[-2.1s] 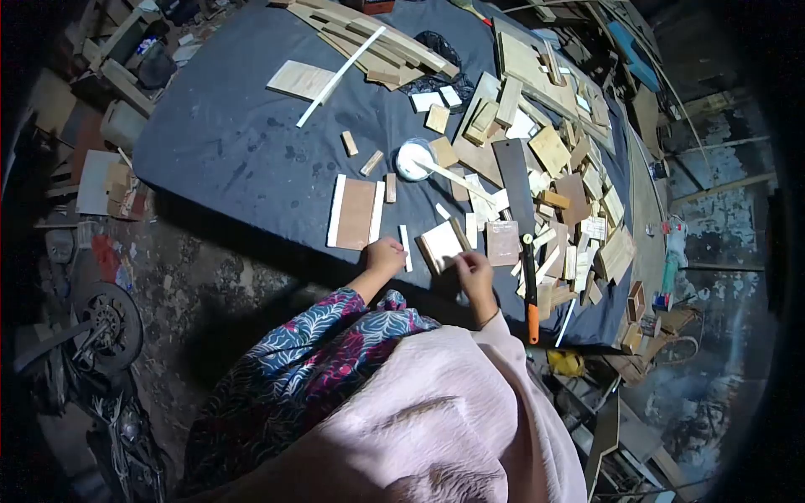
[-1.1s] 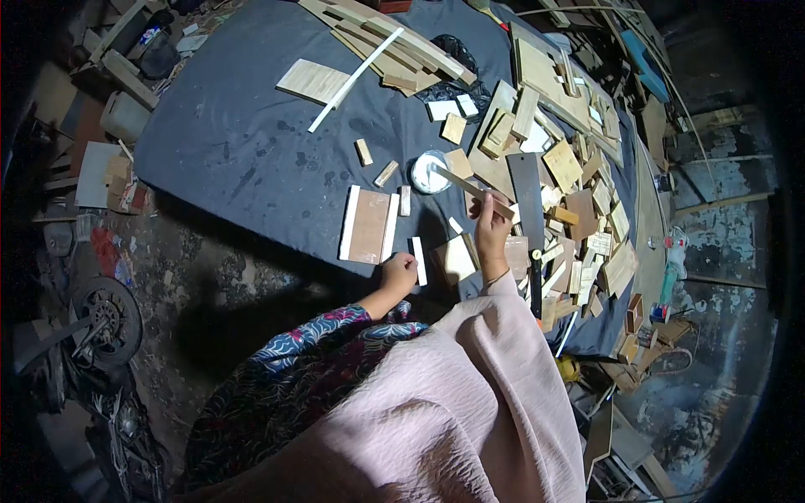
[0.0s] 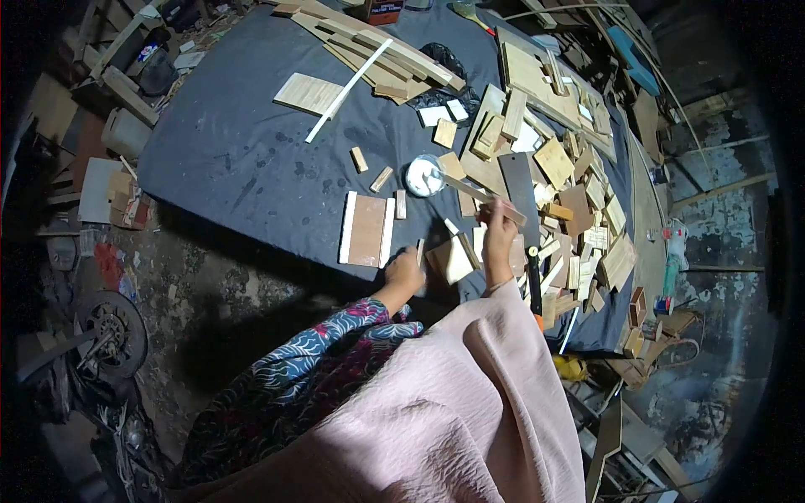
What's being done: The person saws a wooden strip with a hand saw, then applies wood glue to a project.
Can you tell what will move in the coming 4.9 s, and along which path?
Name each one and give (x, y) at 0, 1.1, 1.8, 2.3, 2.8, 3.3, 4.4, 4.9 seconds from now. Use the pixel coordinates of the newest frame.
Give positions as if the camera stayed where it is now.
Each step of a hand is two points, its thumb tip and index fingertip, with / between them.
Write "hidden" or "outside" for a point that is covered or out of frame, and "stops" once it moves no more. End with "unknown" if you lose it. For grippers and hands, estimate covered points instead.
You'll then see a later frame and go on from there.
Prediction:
long flat wooden glue stick: (481, 197) (501, 244) (516, 300) (519, 304) (515, 295) (513, 288) (513, 285) (520, 297)
short thin wooden strip: (420, 254) (415, 240) (438, 243) (453, 231) (449, 216) stops
small pale wooden panel with raised sides: (452, 259) (452, 259) (452, 259) (460, 260) (465, 249) stops
left hand: (418, 270)/(412, 258) (423, 246)/(425, 252) (422, 254)/(428, 243) (450, 256)/(442, 246) (456, 245)/(444, 237) (463, 243)/(452, 243) stops
right hand: (498, 201)/(491, 198) (533, 260)/(521, 259) (544, 314)/(536, 312) (550, 321)/(544, 317) (539, 311)/(534, 307) (537, 302)/(532, 298) (537, 298)/(530, 295) (547, 313)/(541, 309)

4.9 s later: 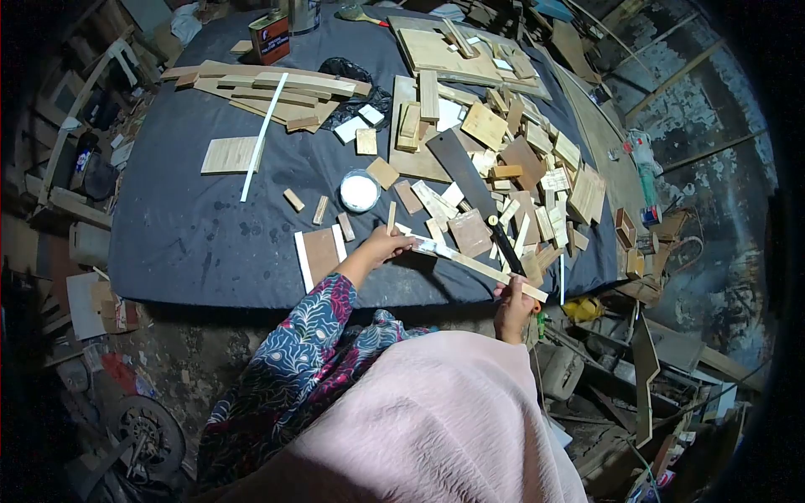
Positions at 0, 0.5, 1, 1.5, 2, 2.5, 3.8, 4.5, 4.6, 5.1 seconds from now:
long flat wooden glue stick: (488, 273) (497, 267) (495, 279) (500, 281) (469, 267) (491, 281) (400, 218) stops
short thin wooden strip: (391, 219) (390, 221) (391, 220) (392, 220) (393, 222) (391, 222) (391, 276) (422, 310) (421, 304) (412, 293)
small pale wooden panel with raised sides: (420, 244) (425, 247) (428, 246) (429, 246) (429, 245) (428, 248) (416, 271) stops
left hand: (415, 239)/(406, 243) (413, 241)/(406, 242) (414, 238)/(406, 241) (414, 237)/(407, 240) (416, 241)/(403, 240) (413, 241)/(397, 240) (384, 286)/(380, 282) (401, 310)/(405, 287) (400, 304)/(400, 275) (397, 293)/(399, 279)
right hand: (521, 278)/(514, 276) (534, 275)/(518, 281) (528, 283)/(515, 291) (528, 287)/(517, 295) (500, 268)/(489, 279) (520, 285)/(511, 292) (413, 261)/(418, 236) (443, 315)/(446, 310) (442, 309)/(445, 306) (429, 300)/(435, 298)

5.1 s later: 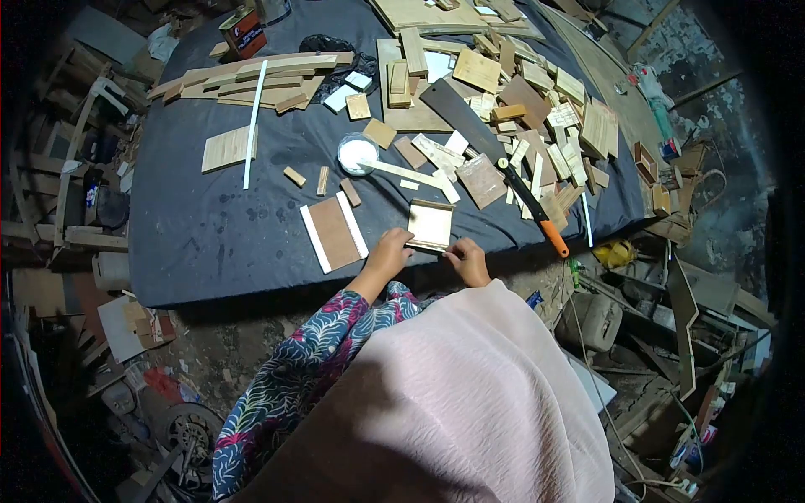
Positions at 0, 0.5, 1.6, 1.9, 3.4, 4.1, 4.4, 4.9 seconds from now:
short thin wooden strip: (428, 249) (431, 247) (431, 246) (432, 236) (441, 214) (432, 246) (427, 257) (428, 256)
small pale wooden panel with raised sides: (429, 225) (429, 225) (429, 225) (432, 218) (437, 206) (433, 225) (429, 234) (429, 234)
left hand: (412, 251)/(411, 236) (412, 246)/(412, 237) (411, 245)/(412, 237) (416, 234)/(412, 228) (418, 210)/(419, 206) (408, 240)/(409, 234) (406, 255)/(408, 246) (408, 254)/(409, 249)
right hand: (447, 254)/(453, 250) (451, 255)/(460, 244) (451, 252)/(455, 245) (452, 243)/(455, 242) (466, 219)/(463, 219) (456, 253)/(458, 247) (451, 266)/(452, 257) (448, 265)/(450, 256)

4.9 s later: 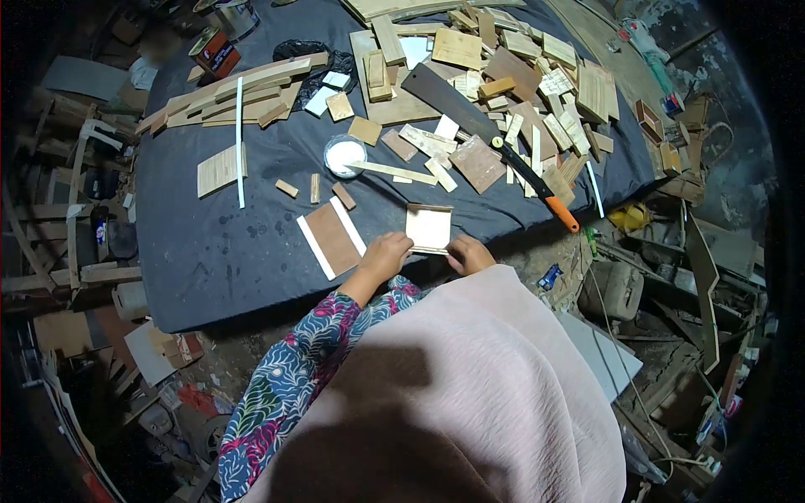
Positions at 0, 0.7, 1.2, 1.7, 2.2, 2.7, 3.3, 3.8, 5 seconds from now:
long flat wooden glue stick: (395, 171) (396, 167) (407, 152) (409, 149) (429, 144) (471, 144) (410, 132) (492, 191) (474, 199)
small pale wooden panel with raised sides: (428, 228) (433, 225) (441, 228) (439, 224) (436, 219) (436, 219) (430, 225) (421, 213) (414, 213)
left hand: (408, 252)/(409, 247) (429, 212)/(428, 213) (432, 204)/(430, 209) (429, 203)/(429, 206) (419, 210)/(415, 211) (432, 213)/(405, 199) (422, 213)/(403, 210) (405, 216)/(399, 212) (399, 211)/(394, 207)
right hand: (450, 258)/(451, 248) (411, 180)/(413, 164) (423, 155)/(418, 148) (425, 151)/(420, 143) (456, 140)/(451, 133) (521, 144)/(508, 140) (432, 126)/(422, 123) (537, 182)/(524, 180) (514, 192)/(501, 191)

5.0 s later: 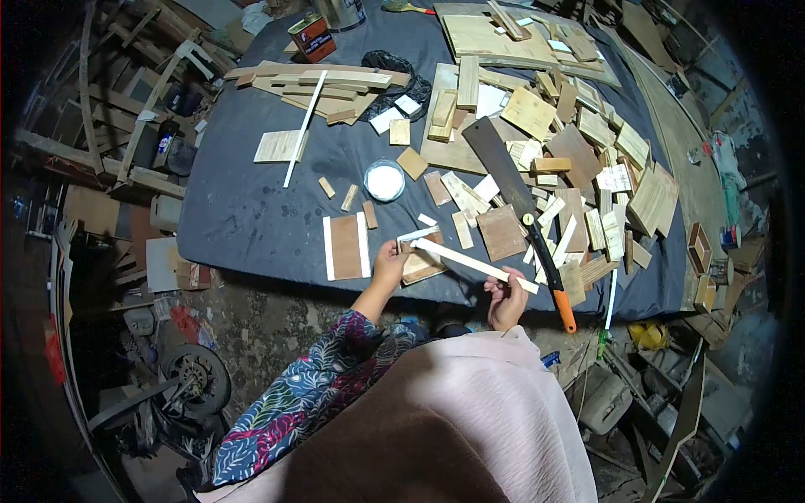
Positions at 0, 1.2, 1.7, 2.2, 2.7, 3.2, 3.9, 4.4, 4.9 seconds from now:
long flat wooden glue stick: (475, 265) (485, 258) (482, 260) (460, 258) (474, 256) (474, 257) (477, 262) (461, 261) (466, 260)
left hand: (409, 248)/(406, 243) (403, 249)/(403, 243) (403, 249)/(402, 243) (402, 251)/(402, 244) (400, 250)/(401, 246) (384, 248)/(385, 247) (386, 250)/(383, 248) (383, 249)/(381, 247) (323, 286)/(318, 293)
right hand: (514, 274)/(504, 268) (518, 269)/(510, 262) (517, 269)/(508, 263) (494, 264)/(485, 258) (515, 260)/(500, 260) (520, 265)/(504, 264) (514, 267)/(502, 266) (488, 266)/(482, 262) (494, 266)/(488, 260)

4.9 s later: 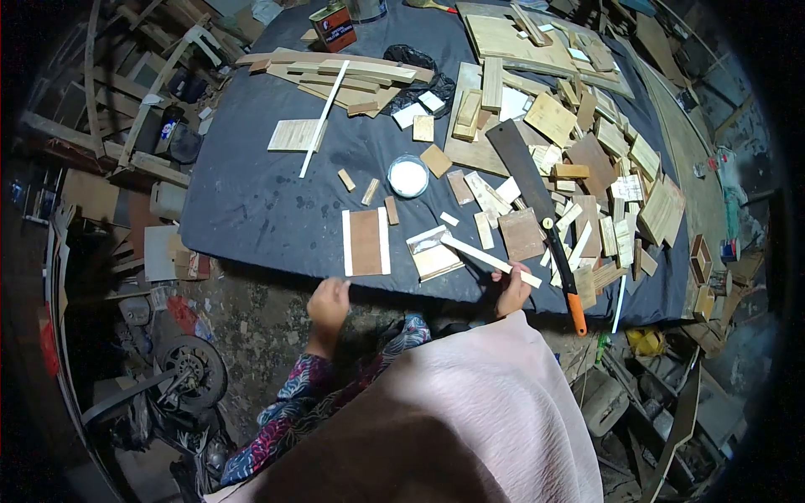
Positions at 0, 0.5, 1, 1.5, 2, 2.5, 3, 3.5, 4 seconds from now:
long flat wooden glue stick: (491, 260) (495, 252) (491, 256) (495, 257) (494, 256) (489, 252) (499, 254) (455, 189) (444, 208)
left hand: (346, 282)/(340, 290) (326, 303)/(322, 311) (338, 317)/(330, 319) (337, 321)/(330, 324) (339, 322)/(330, 327) (356, 307)/(350, 311) (389, 278)/(383, 282) (467, 263)/(463, 264) (549, 303)/(546, 303)
right hand: (517, 267)/(511, 262) (532, 252)/(518, 260) (525, 256)/(515, 262) (529, 259)/(517, 265) (527, 256)/(516, 262) (526, 252)/(515, 259) (532, 253)/(523, 262) (486, 193)/(472, 197) (471, 258)/(469, 258)

